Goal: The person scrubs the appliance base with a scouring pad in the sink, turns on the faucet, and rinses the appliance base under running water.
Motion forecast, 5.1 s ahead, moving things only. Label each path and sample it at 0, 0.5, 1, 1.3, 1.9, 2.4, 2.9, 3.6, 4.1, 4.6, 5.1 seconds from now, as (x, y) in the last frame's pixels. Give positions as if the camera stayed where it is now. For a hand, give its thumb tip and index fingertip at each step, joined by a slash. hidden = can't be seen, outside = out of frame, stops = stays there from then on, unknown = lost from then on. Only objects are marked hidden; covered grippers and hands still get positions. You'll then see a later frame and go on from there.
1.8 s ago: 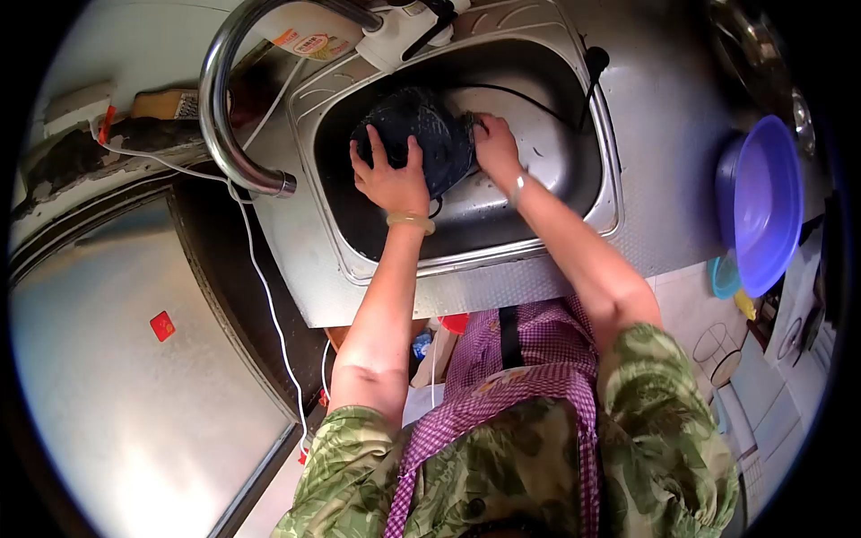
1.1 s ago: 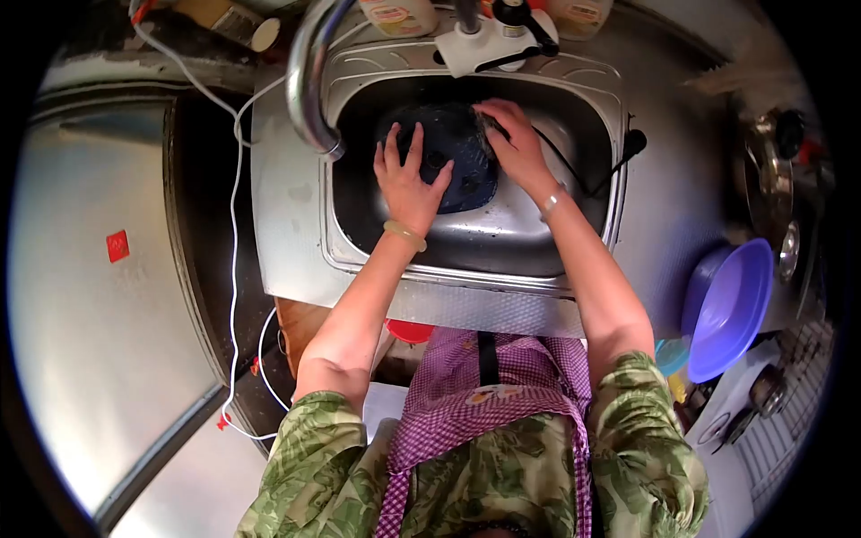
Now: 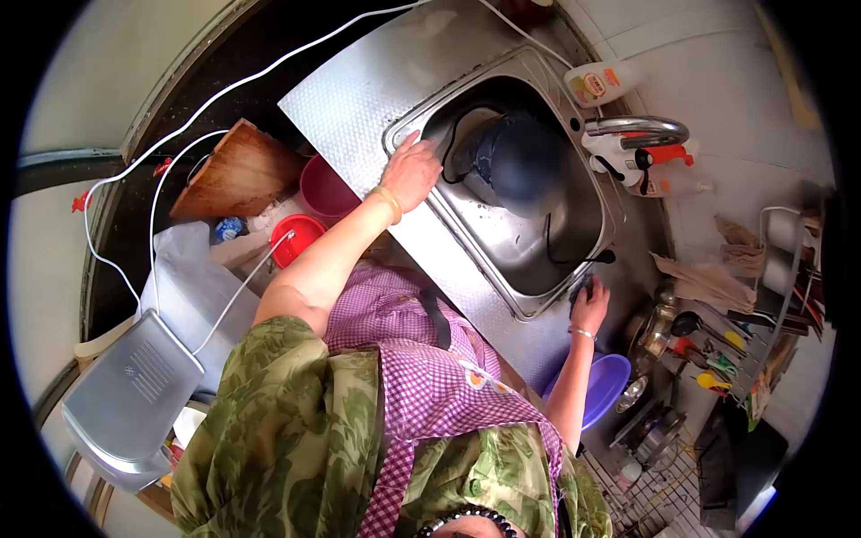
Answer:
dark blue appliance base with cord: (518, 161) (518, 161) (522, 160) (510, 165) (542, 180) (561, 211) (502, 233) (486, 250) (518, 264) (524, 262) (542, 265)
steel wool scouring pad: (581, 286) (589, 319) stops
left hand: (437, 170)/(435, 168) (445, 172)/(434, 172) (478, 119)/(466, 126) (476, 120)/(465, 137) (514, 124)/(517, 142) (513, 155)/(517, 162) (443, 169)/(454, 186) (455, 210)/(451, 191) (478, 215)/(470, 178) (482, 223)/(492, 185) (495, 214)/(500, 186)
right hand: (581, 291)/(591, 276) (545, 250)/(545, 244) (550, 189)/(534, 191) (538, 176)/(521, 175) (558, 193)/(540, 185) (564, 234)/(544, 221) (528, 250)/(502, 233) (494, 269)/(481, 261) (531, 256)/(541, 234) (544, 251)/(534, 229) (636, 211)/(616, 197)

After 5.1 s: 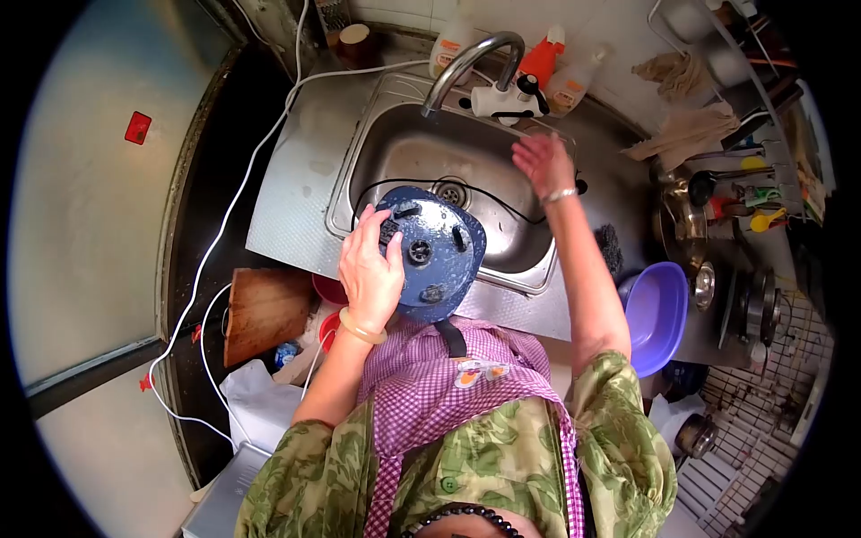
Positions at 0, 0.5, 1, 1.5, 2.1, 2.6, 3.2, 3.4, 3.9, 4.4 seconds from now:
dark blue appliance base with cord: (430, 253) (432, 239) (435, 238) (431, 243) (430, 243) (432, 235) (436, 230) (442, 227) (451, 203) (451, 204)
left hand: (396, 236)/(384, 214) (401, 215)/(394, 198) (404, 215)/(396, 197) (401, 220)/(391, 203) (402, 219)/(392, 203) (402, 242)/(382, 203) (409, 211)/(395, 185) (416, 201)/(402, 178) (435, 142)/(426, 141) (445, 141)/(439, 149)
right hand: (552, 132)/(529, 134) (542, 102)/(528, 101) (542, 104)/(527, 103) (556, 92)/(549, 96) (516, 116)/(503, 124) (473, 185)/(447, 195) (466, 182)/(447, 195) (463, 182)/(445, 196) (478, 183)/(457, 202) (480, 190)/(464, 205)

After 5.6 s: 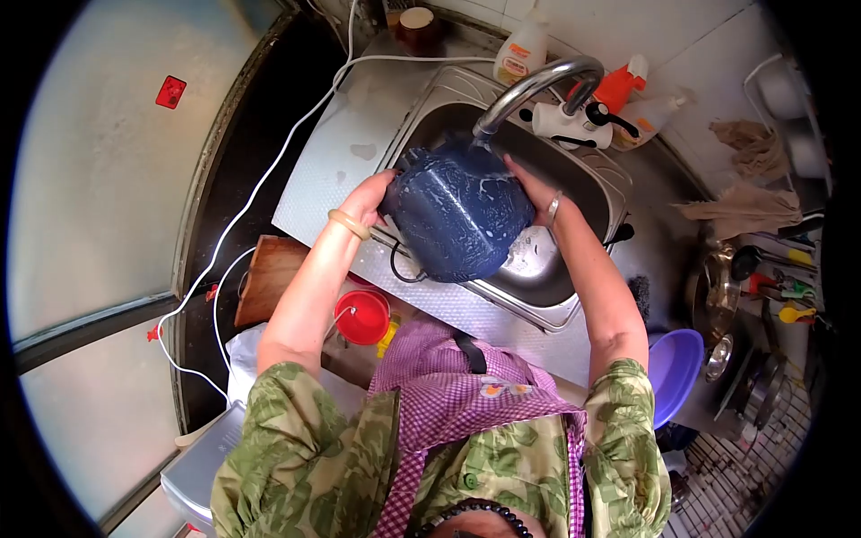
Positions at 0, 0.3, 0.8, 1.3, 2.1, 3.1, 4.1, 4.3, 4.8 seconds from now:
dark blue appliance base with cord: (457, 211) (456, 207) (454, 217) (472, 242) (467, 232) (492, 249) (522, 254) (524, 252) (509, 236)
left hand: (398, 171)/(414, 184) (382, 180)/(396, 188) (367, 210)/(384, 203) (391, 220)/(404, 210) (400, 192)/(419, 199) (447, 188)/(459, 182) (500, 190)/(500, 184) (514, 192)/(513, 181) (496, 170)/(495, 162)
right hand: (505, 155)/(482, 184) (498, 146)/(481, 164) (514, 170)/(497, 175) (536, 203)/(513, 211) (540, 191)/(516, 194) (569, 230)/(539, 222) (611, 254)/(578, 242) (616, 259)/(584, 243) (602, 255)/(572, 234)

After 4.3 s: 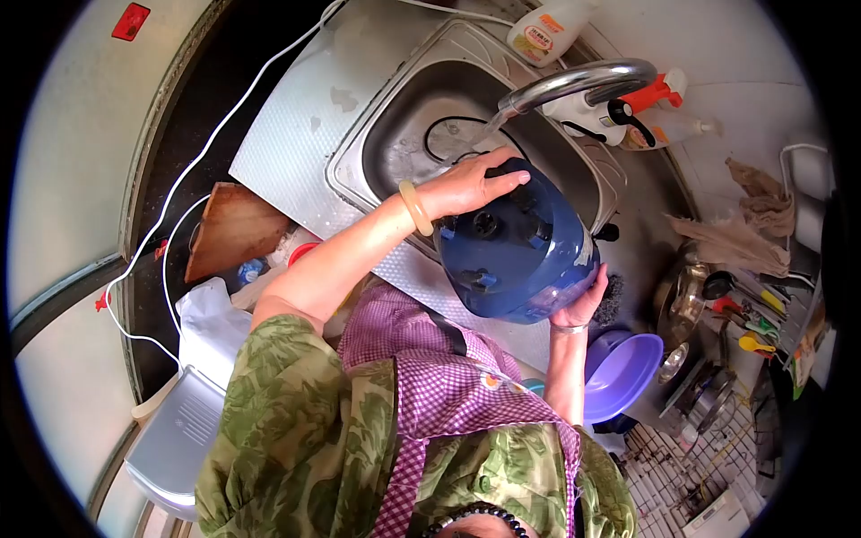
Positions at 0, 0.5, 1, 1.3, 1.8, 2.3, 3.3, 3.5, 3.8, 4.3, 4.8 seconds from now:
dark blue appliance base with cord: (517, 242) (503, 222) (506, 214) (512, 217) (469, 210) (476, 233) (491, 237) (485, 213) (486, 203) (455, 187) (443, 172)
left hand: (525, 180)/(520, 164) (509, 152)/(502, 139) (477, 145)/(482, 143) (470, 151)/(478, 142) (402, 147)/(414, 140) (462, 203)/(463, 157) (464, 229)/(458, 154) (436, 183)/(422, 138) (434, 188)/(424, 137) (400, 165)/(375, 132) (383, 143)/(356, 116)
right hand: (607, 265)/(577, 241) (596, 259)/(566, 229) (584, 240)/(561, 223) (590, 243)/(565, 226) (554, 190)/(524, 187) (541, 241)/(507, 232) (519, 200)/(495, 205) (523, 187)/(498, 193) (530, 162)/(503, 168) (505, 126)/(476, 133) (496, 105)/(466, 113)

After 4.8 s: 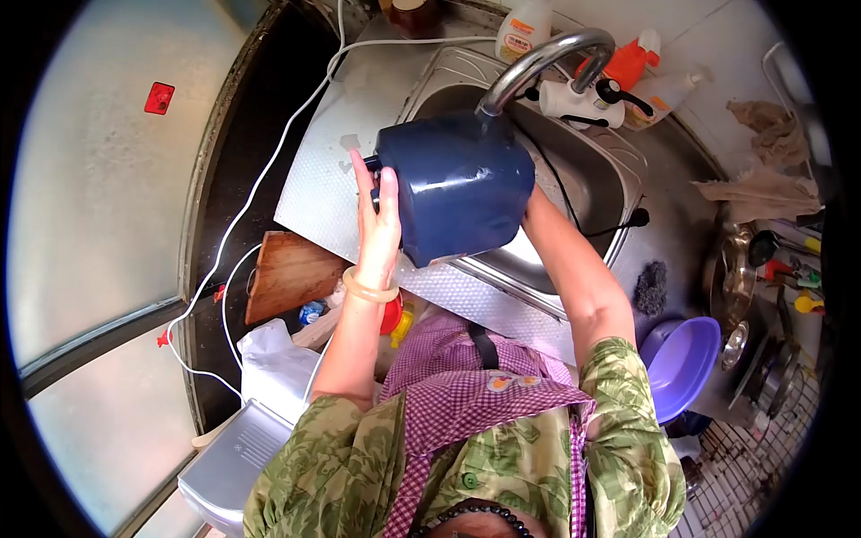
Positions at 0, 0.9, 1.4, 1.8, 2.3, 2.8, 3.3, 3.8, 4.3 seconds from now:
dark blue appliance base with cord: (453, 188) (509, 252) (505, 249) (516, 224) (519, 212) (457, 208) (427, 180) (435, 195) (433, 238)
left hand: (384, 169)/(364, 152) (427, 220)/(463, 219) (421, 198)/(473, 209) (478, 167)/(495, 171) (475, 152)/(491, 158) (402, 207)/(422, 206) (368, 197)/(407, 197) (373, 203)/(401, 200) (394, 249)/(394, 224)
right hand: (494, 117)/(469, 131) (584, 213)/(548, 208) (592, 214)/(565, 210) (580, 217)/(578, 203) (596, 193)/(573, 190) (505, 152)/(491, 152) (446, 111)/(442, 142) (466, 134)/(462, 149) (465, 260)/(489, 183)

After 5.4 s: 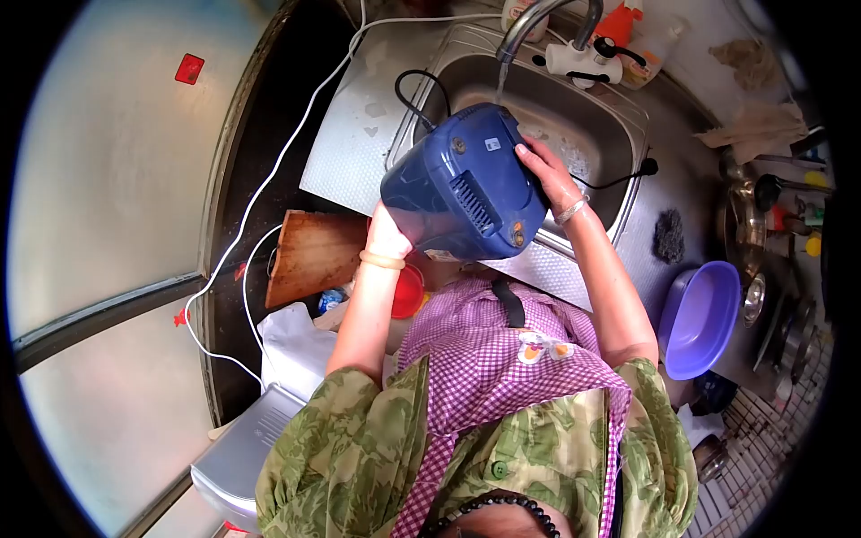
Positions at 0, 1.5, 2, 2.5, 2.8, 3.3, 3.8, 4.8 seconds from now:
dark blue appliance base with cord: (467, 183) (551, 148) (567, 159) (569, 134) (583, 157) (561, 121) (532, 107) (533, 180)
left hand: (433, 187)/(444, 173) (526, 104)/(497, 92) (521, 107)/(517, 94) (511, 84)/(517, 84) (532, 112)/(537, 113) (521, 73)/(520, 74) (480, 61)/(486, 61) (456, 147)/(463, 143)
right hand: (518, 145)/(514, 140) (557, 128)/(540, 130) (578, 165)/(563, 164) (582, 137)/(569, 134) (591, 151)/(578, 145) (565, 116)/(557, 102) (532, 100)/(525, 84) (565, 181)/(545, 183)

